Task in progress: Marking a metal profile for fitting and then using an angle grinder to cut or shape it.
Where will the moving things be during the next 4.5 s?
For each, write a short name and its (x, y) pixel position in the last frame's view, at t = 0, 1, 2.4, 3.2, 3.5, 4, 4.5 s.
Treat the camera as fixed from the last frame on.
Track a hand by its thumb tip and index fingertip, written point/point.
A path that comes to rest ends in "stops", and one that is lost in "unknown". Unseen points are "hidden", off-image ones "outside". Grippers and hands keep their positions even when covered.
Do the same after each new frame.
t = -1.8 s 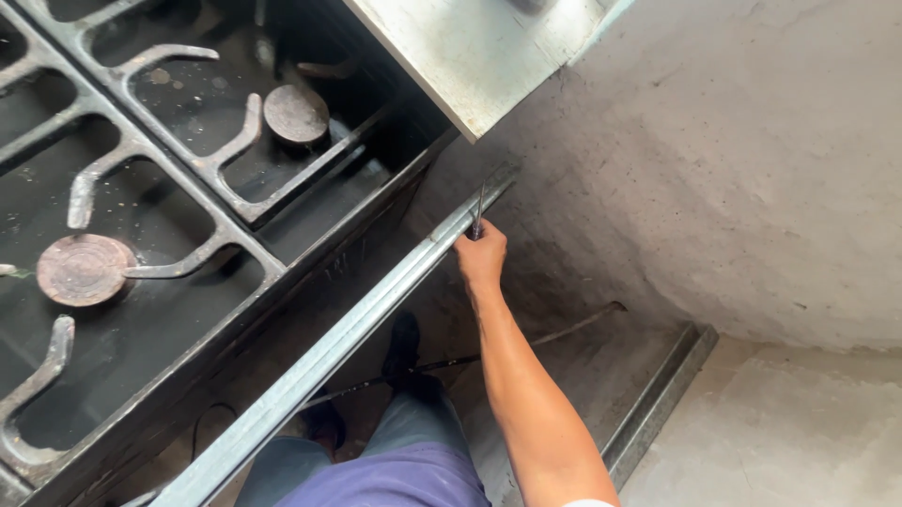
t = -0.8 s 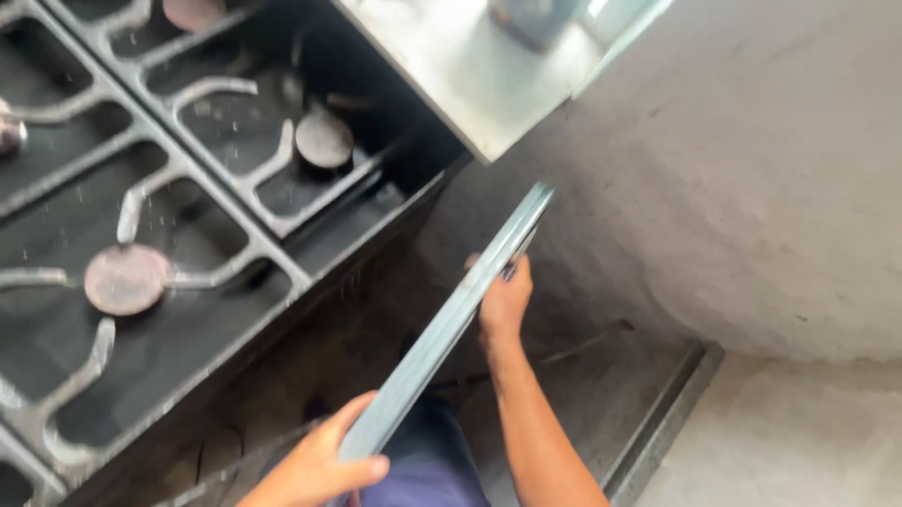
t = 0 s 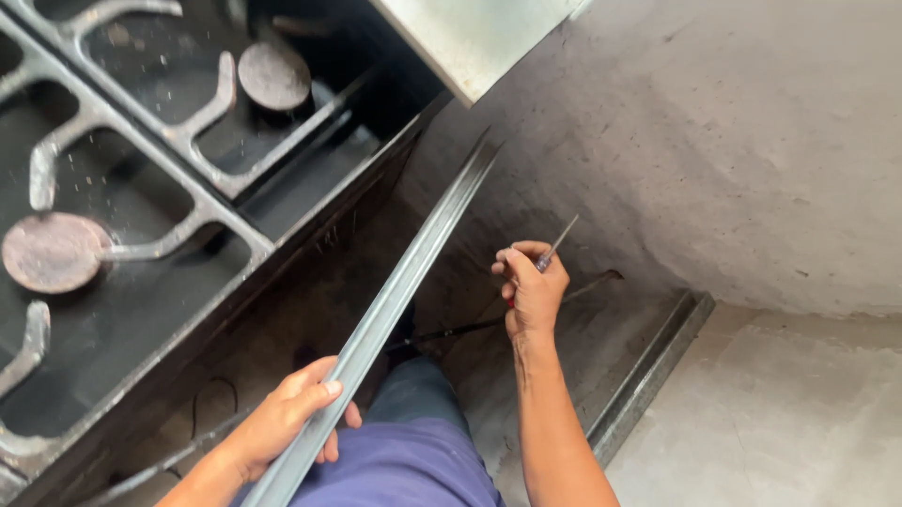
long galvanized metal channel profile: (378, 327) (385, 377) (373, 401) (373, 404) (372, 407) (366, 393) (379, 370)
small screwdriver with clear handle: (552, 249) (492, 243) (483, 253) (486, 250) (485, 251) (484, 230) (458, 259)
left hand: (340, 386)/(362, 373) (349, 431)/(370, 425) (351, 430)/(361, 443) (352, 436)/(359, 449) (350, 447)/(367, 447) (391, 337)/(406, 343) (427, 309)/(434, 290)
right hand: (508, 252)/(516, 251) (474, 266)/(477, 266) (471, 282)/(475, 277) (476, 281)/(479, 277) (472, 280)/(475, 280) (454, 265)/(470, 251) (425, 298)/(444, 291)

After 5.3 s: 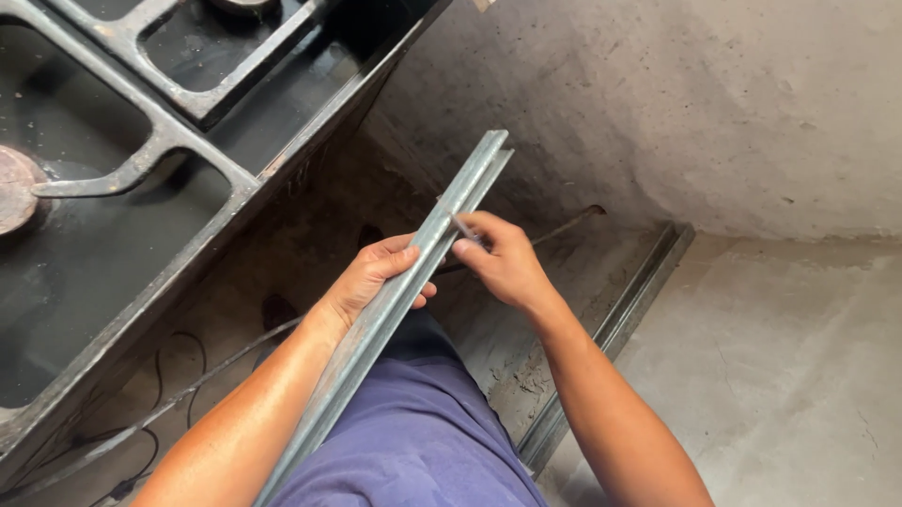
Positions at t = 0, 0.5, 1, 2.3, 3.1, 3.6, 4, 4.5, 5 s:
long galvanized metal channel profile: (381, 317) (377, 309) (383, 314) (383, 316) (381, 330) (379, 330) (375, 337) (377, 339) (376, 350)
small screwdriver with clear handle: (468, 232) (463, 239) (460, 235) (475, 240) (442, 239) (444, 226) (442, 230) (441, 233) (448, 245)
left hand: (423, 249)/(432, 239) (409, 242)/(420, 237) (419, 246)/(432, 241) (420, 249)/(435, 246) (418, 256)/(433, 253) (418, 258)/(433, 257) (419, 261)/(434, 260) (419, 264)/(432, 262) (436, 300)/(430, 268)
right hand: (459, 242)/(459, 221) (482, 253)/(476, 242) (481, 231)/(488, 237) (488, 248)/(485, 238) (423, 268)/(433, 265) (428, 256)/(435, 258) (422, 262)/(429, 262) (425, 267)/(434, 267) (428, 273)/(440, 275)

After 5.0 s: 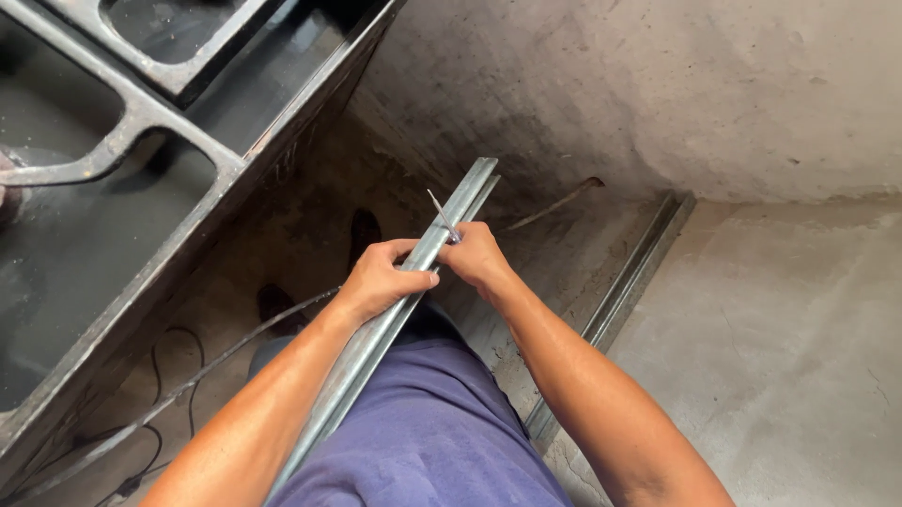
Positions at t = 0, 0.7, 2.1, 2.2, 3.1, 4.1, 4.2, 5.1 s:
long galvanized metal channel profile: (378, 331) (379, 324) (397, 322) (396, 324) (396, 327) (401, 319) (396, 318) (408, 313)
small screwdriver with clear handle: (445, 221) (466, 211) (516, 239) (509, 236) (461, 264) (461, 244) (455, 242) (469, 249)
left hand: (437, 276)/(428, 244) (437, 270)/(432, 245) (445, 278)/(450, 248) (444, 278)/(449, 249) (442, 283)/(446, 254) (443, 280)/(444, 249) (442, 280)/(442, 248) (450, 287)/(453, 248)
right hand: (426, 250)/(439, 252) (462, 232)/(457, 206) (498, 240)/(490, 232) (502, 235)/(489, 233) (491, 271)/(465, 260) (460, 266)/(455, 251) (449, 264)/(452, 252) (450, 262)/(452, 260)

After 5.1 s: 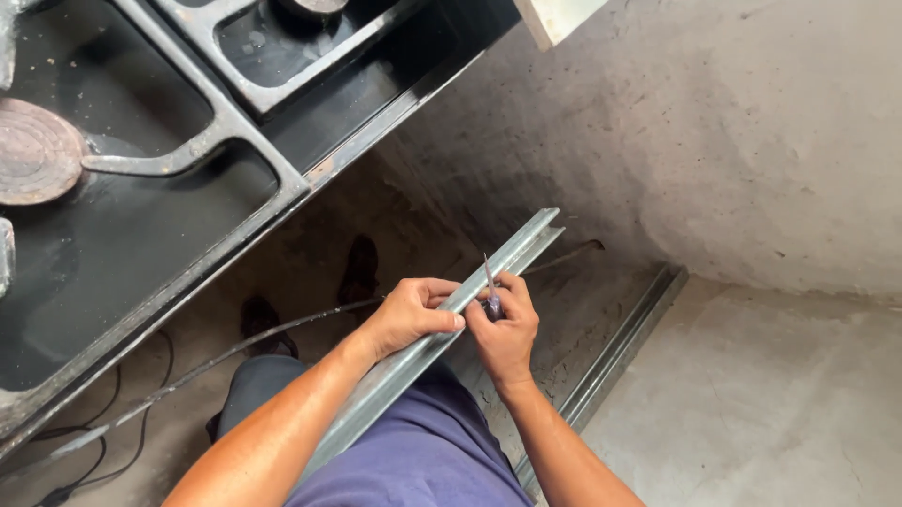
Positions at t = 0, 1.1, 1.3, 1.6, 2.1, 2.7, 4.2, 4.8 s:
long galvanized metal channel profile: (423, 345) (413, 349) (411, 349) (416, 345) (416, 343) (415, 344) (413, 362) (404, 363)
small screwdriver with clear handle: (490, 292) (533, 278) (532, 280) (521, 278) (511, 278) (508, 280) (481, 283) (468, 279)
left hand: (468, 326)/(471, 289) (457, 322)/(460, 291) (455, 320)/(458, 291) (457, 321)/(460, 290) (459, 319)/(460, 289) (460, 322)/(460, 290) (465, 339)/(465, 308) (457, 336)/(455, 309)
right hand: (470, 302)/(474, 300) (507, 289)/(508, 285) (498, 293)/(503, 285) (492, 299)/(499, 293) (484, 299)/(487, 288) (487, 301)/(491, 291) (466, 319)/(477, 316) (456, 317)/(463, 314)

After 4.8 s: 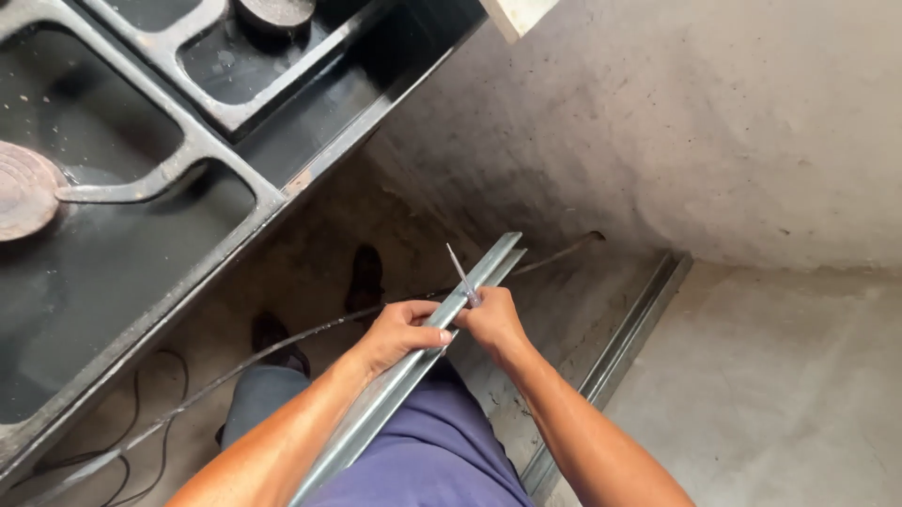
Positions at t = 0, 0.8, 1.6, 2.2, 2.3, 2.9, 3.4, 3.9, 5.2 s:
long galvanized metal channel profile: (404, 369) (401, 362) (397, 359) (399, 350) (406, 350) (414, 314) (405, 277) (392, 215) (392, 211)
small screwdriver with clear handle: (465, 280) (468, 270) (491, 294) (529, 266) (543, 262) (490, 249) (490, 201) (517, 178) (501, 162)
left hand: (454, 339)/(452, 311) (453, 328)/(450, 302) (446, 321)/(445, 295) (443, 319)/(444, 292) (443, 323)/(444, 293) (433, 296)/(432, 270) (358, 372)/(349, 361) (354, 320)/(325, 307) (368, 280)/(350, 289)
right hand: (455, 319)/(462, 316) (455, 299)/(462, 298) (506, 301)/(511, 290) (516, 276)/(527, 274) (512, 272)/(508, 283) (471, 246)/(471, 276) (468, 200)/(486, 237) (522, 193)/(523, 176) (509, 170)/(508, 165)

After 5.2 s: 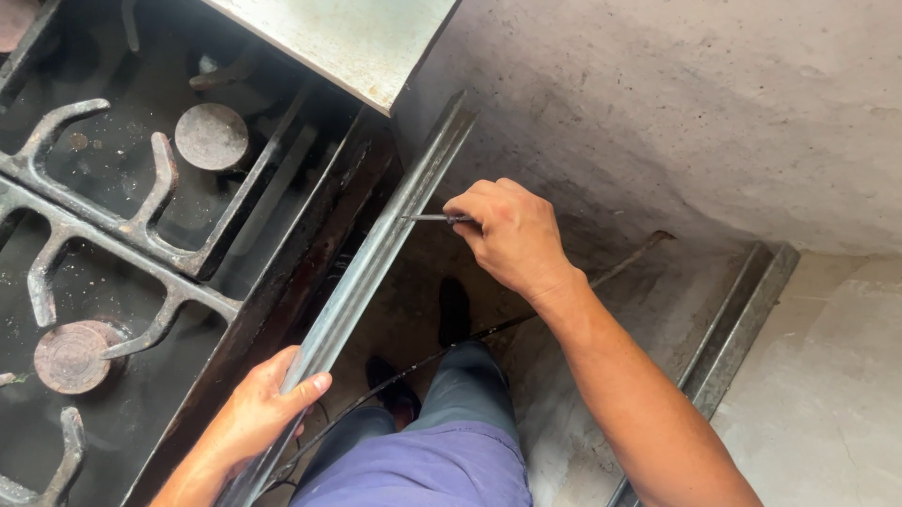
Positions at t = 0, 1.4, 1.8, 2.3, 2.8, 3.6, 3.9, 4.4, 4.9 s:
long galvanized metal channel profile: (352, 296) (352, 294) (350, 291) (354, 291) (356, 271) (292, 351) (301, 350) stops
small screwdriver with clear handle: (447, 218) (427, 217) (421, 212) (433, 210) (446, 199) (438, 216) (422, 200) (434, 191) (434, 179)
left hand: (328, 375)/(323, 381) (331, 374)/(322, 383) (329, 373)/(321, 381) (329, 374)/(321, 376) (327, 361)/(300, 357) (322, 352)/(298, 323) (312, 342)/(303, 321) (315, 331)/(313, 323) (315, 336)/(313, 325)
right hand: (462, 222)/(454, 220) (474, 202)/(452, 223) (460, 197)/(459, 220) (452, 207)/(449, 215) (453, 205)/(447, 198) (429, 222)/(437, 210) (418, 208)/(423, 196) (430, 203)/(434, 188) (438, 185)/(434, 177)

